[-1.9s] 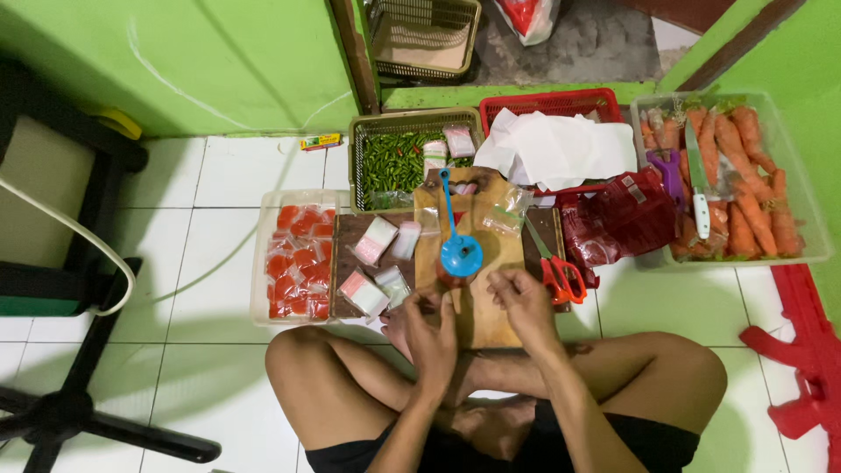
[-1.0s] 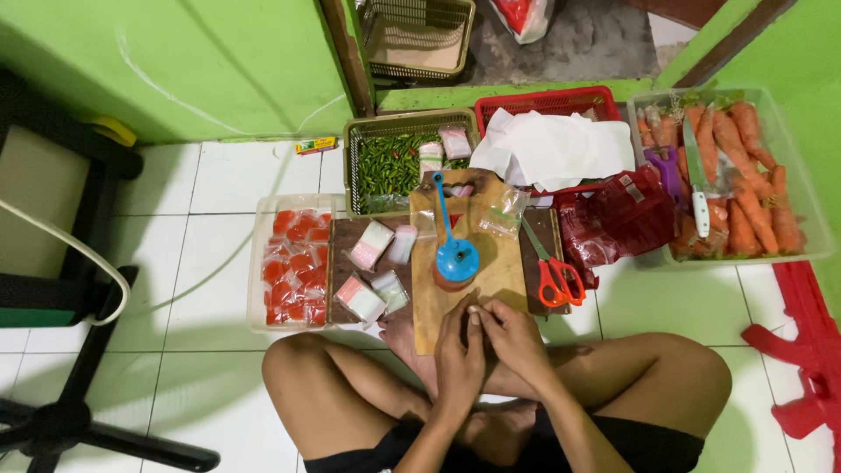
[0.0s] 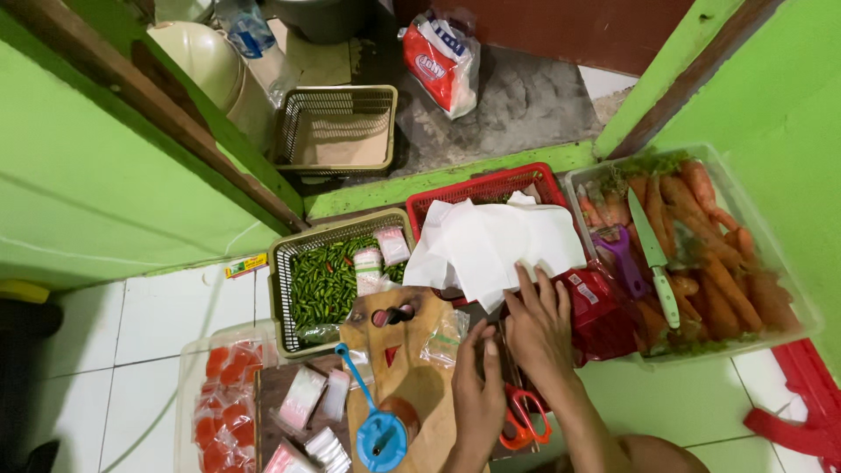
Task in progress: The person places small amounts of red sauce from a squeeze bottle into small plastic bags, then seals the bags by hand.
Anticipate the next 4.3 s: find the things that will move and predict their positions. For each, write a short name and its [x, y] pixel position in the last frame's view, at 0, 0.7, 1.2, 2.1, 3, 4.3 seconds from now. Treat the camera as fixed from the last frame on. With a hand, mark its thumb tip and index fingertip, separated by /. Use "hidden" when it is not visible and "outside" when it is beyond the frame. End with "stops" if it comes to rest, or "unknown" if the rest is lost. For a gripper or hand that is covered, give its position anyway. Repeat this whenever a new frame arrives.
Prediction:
white tissue sheet: [510, 247] [486, 364] [475, 422] outside [482, 470] [460, 399]
left hand: [488, 345]/[488, 323] [472, 403]/[480, 383] [448, 453]/[454, 417] outside outside/[484, 450] [349, 439]/[346, 425]
right hand: [515, 316]/[506, 294] [509, 437]/[537, 399] outside/[450, 454] outside [504, 471]/[497, 446] [389, 458]/[413, 395]

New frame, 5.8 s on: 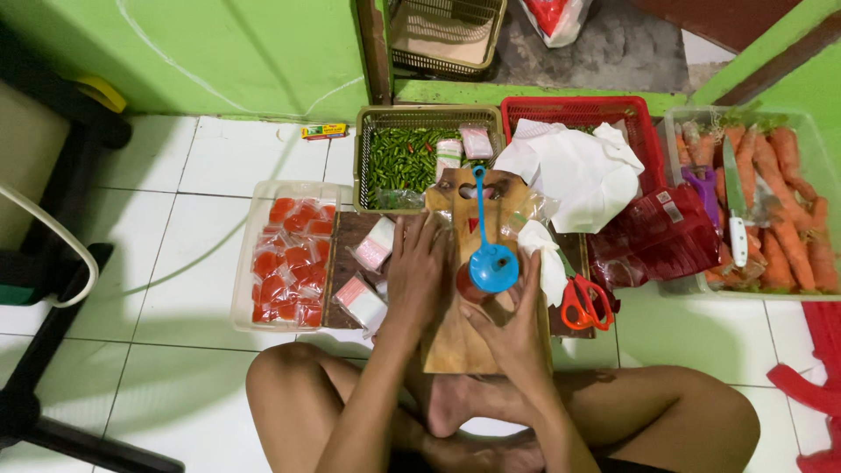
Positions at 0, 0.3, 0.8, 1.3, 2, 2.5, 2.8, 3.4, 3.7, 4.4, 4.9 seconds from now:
small clear plastic bag: [440, 222] [444, 234] hidden hidden [467, 331] [465, 340] [469, 326] [471, 311] [463, 324] [456, 315] [432, 298]
left hand: [449, 256]/[449, 232] [455, 246]/[449, 244] [453, 327]/[463, 309] [456, 345]/[461, 318] [469, 342]/[464, 321] [468, 343]/[468, 334] [462, 331]/[452, 329] [471, 335]/[454, 343] [464, 327]/[446, 339] [469, 338]/[458, 310] [444, 310]/[426, 289]
right hand: [459, 314]/[540, 256] [502, 318]/[524, 285] [462, 342]/[466, 305] [469, 342]/[465, 326] [478, 334]/[469, 338] [471, 347]/[471, 338] [481, 332]/[485, 327] [469, 334]/[474, 326] [475, 332]/[481, 328] [462, 336]/[462, 322] [476, 311]/[518, 275]

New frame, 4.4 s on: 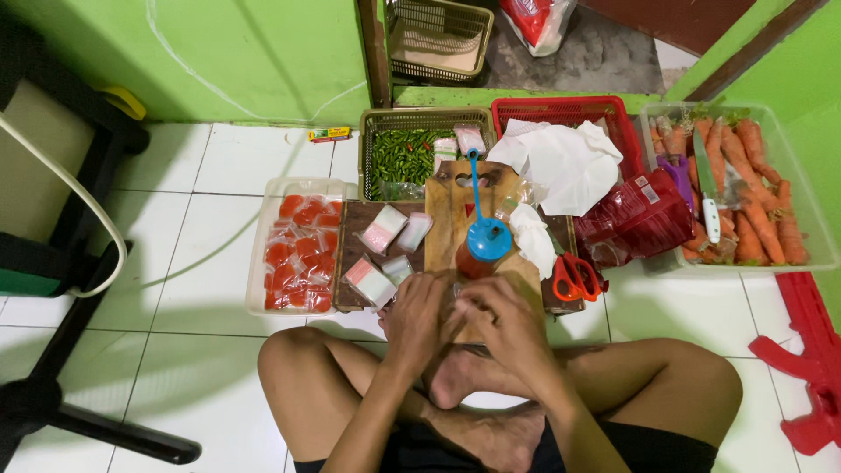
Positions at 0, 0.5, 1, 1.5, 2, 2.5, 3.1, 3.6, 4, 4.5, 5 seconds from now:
red sauce squeeze bottle with blue cap: [484, 247] [484, 248] [481, 250] [468, 258] [465, 263] [466, 263] [474, 253] [482, 243] stops
small clear plastic bag: [455, 292] [432, 278] [417, 274] [428, 279] [426, 286] [424, 288] [410, 276] [438, 276] [457, 289] [461, 289] [453, 288]
left hand: [467, 311]/[456, 283] [444, 286]/[427, 267] [436, 281]/[418, 258] [449, 288]/[434, 263] [448, 292]/[431, 269] [447, 292]/[431, 270] [429, 280]/[407, 259] [440, 279]/[424, 261] [467, 298]/[451, 261] [458, 281]/[463, 280] [443, 283]/[451, 279]
right hand: [461, 306]/[461, 294] [473, 287]/[511, 255] [488, 276]/[487, 228] [488, 248]/[472, 239] [480, 245]/[477, 252] [482, 246]/[482, 252] [477, 271]/[478, 235] [454, 275]/[487, 250] [475, 280]/[471, 272] [471, 286]/[471, 280] [459, 287]/[467, 285]

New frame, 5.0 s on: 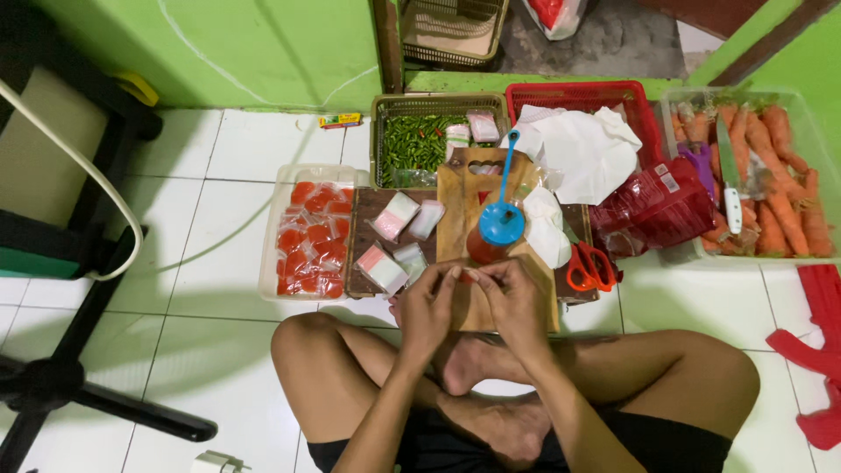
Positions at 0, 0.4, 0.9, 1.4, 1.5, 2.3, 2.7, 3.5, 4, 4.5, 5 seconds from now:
red sauce squeeze bottle with blue cap: [495, 233] [495, 233] [495, 233] [495, 233] [495, 233] [495, 233] [495, 233] [495, 233] [495, 233] [482, 232] [467, 247]
small clear plastic bag: [467, 275] [414, 261] hidden hidden hidden hidden hidden hidden hidden hidden hidden
small clear plastic bag: hidden hidden hidden [411, 264] [414, 263] [480, 276] [481, 285] [473, 280] [458, 268] [417, 263] [426, 270]
left hand: [457, 270]/[465, 265] [377, 264]/[371, 247] [374, 260]/[380, 251] [384, 260]/[385, 251] [410, 258]/[408, 252] [481, 279]/[466, 256] [483, 291]/[475, 289] [483, 296]/[469, 272] [467, 276]/[453, 255] [434, 264]/[412, 250] [447, 276]/[430, 256]
right hand: [473, 274]/[480, 273] [429, 244]/[423, 238] [424, 265]/[423, 266] [424, 259]/[420, 257] [430, 263]/[427, 258] [488, 282]/[483, 275] [487, 294]/[487, 284] [485, 285]/[487, 280] [493, 269]/[516, 258] [493, 252]/[485, 208] [482, 231]/[473, 232]

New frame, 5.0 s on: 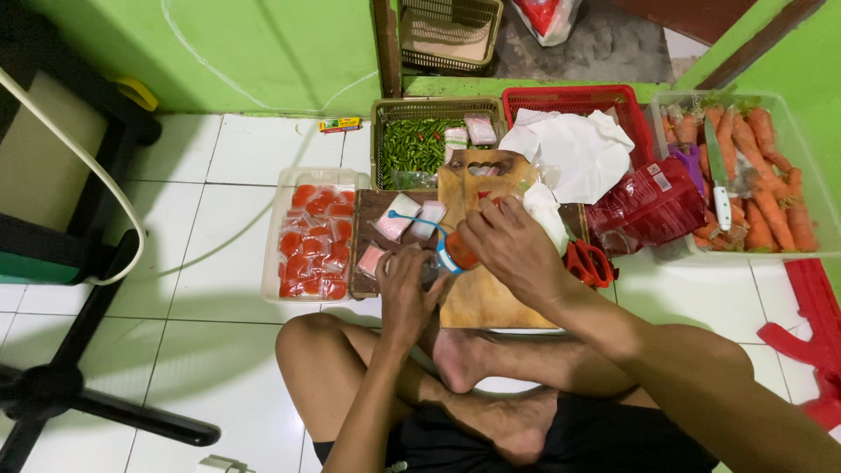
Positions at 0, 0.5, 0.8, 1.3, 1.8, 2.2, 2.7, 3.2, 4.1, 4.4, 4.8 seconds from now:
red sauce squeeze bottle with blue cap: [470, 246] [470, 251] [470, 252] [488, 244] [496, 229] stops
small clear plastic bag: [430, 269] [430, 275] [429, 278] [419, 264] [444, 263] [471, 279] [478, 280] [477, 281] [384, 234] hidden hidden
left hand: [450, 275]/[433, 256] [451, 280]/[434, 263] [452, 279]/[433, 263] [440, 268]/[415, 250] [449, 269]/[430, 247] [467, 278]/[464, 257] [472, 278]/[474, 257] [470, 275]/[478, 270] [360, 269]/[360, 256] [380, 262]/[386, 254] [407, 269]/[388, 249]
right hand: [484, 230]/[476, 231] [483, 234]/[485, 242] [484, 232]/[486, 242] [490, 265]/[490, 225] [476, 260]/[512, 218] [485, 266]/[483, 261] [489, 269]/[485, 266] [487, 277]/[488, 273] [407, 230]/[403, 216] [429, 268]/[425, 266] [431, 256]/[428, 256]

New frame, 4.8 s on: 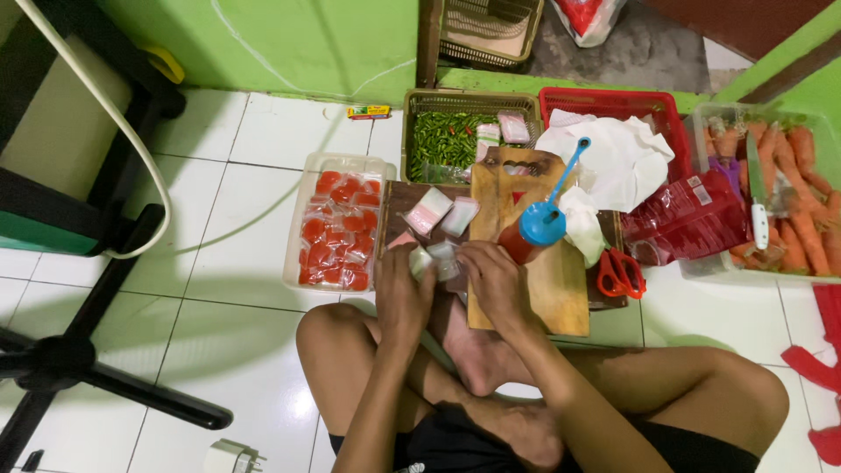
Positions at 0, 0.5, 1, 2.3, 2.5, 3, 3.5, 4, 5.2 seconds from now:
red sauce squeeze bottle with blue cap: [532, 231] [532, 231] [532, 231] [532, 231] [532, 231] [531, 233] [526, 237] [504, 256] [503, 259]
small clear plastic bag: [444, 260] [466, 262] [498, 282] [503, 282] [503, 285] [473, 266] [455, 265] [457, 277] [459, 282]
left hand: [433, 267]/[416, 245] [466, 262]/[471, 266] [497, 282]/[488, 273] [509, 298]/[498, 276] [507, 304]/[510, 269] [480, 277]/[467, 257] [472, 273]/[454, 252] [476, 284]/[460, 262] [478, 284]/[464, 264]
right hand: [460, 255]/[457, 255] [477, 279]/[474, 271] [506, 288]/[499, 279] [514, 288]/[517, 277] [507, 292]/[507, 289] [505, 257]/[537, 232] [539, 256]/[530, 217] [520, 238]/[512, 240] [519, 247]/[517, 250]

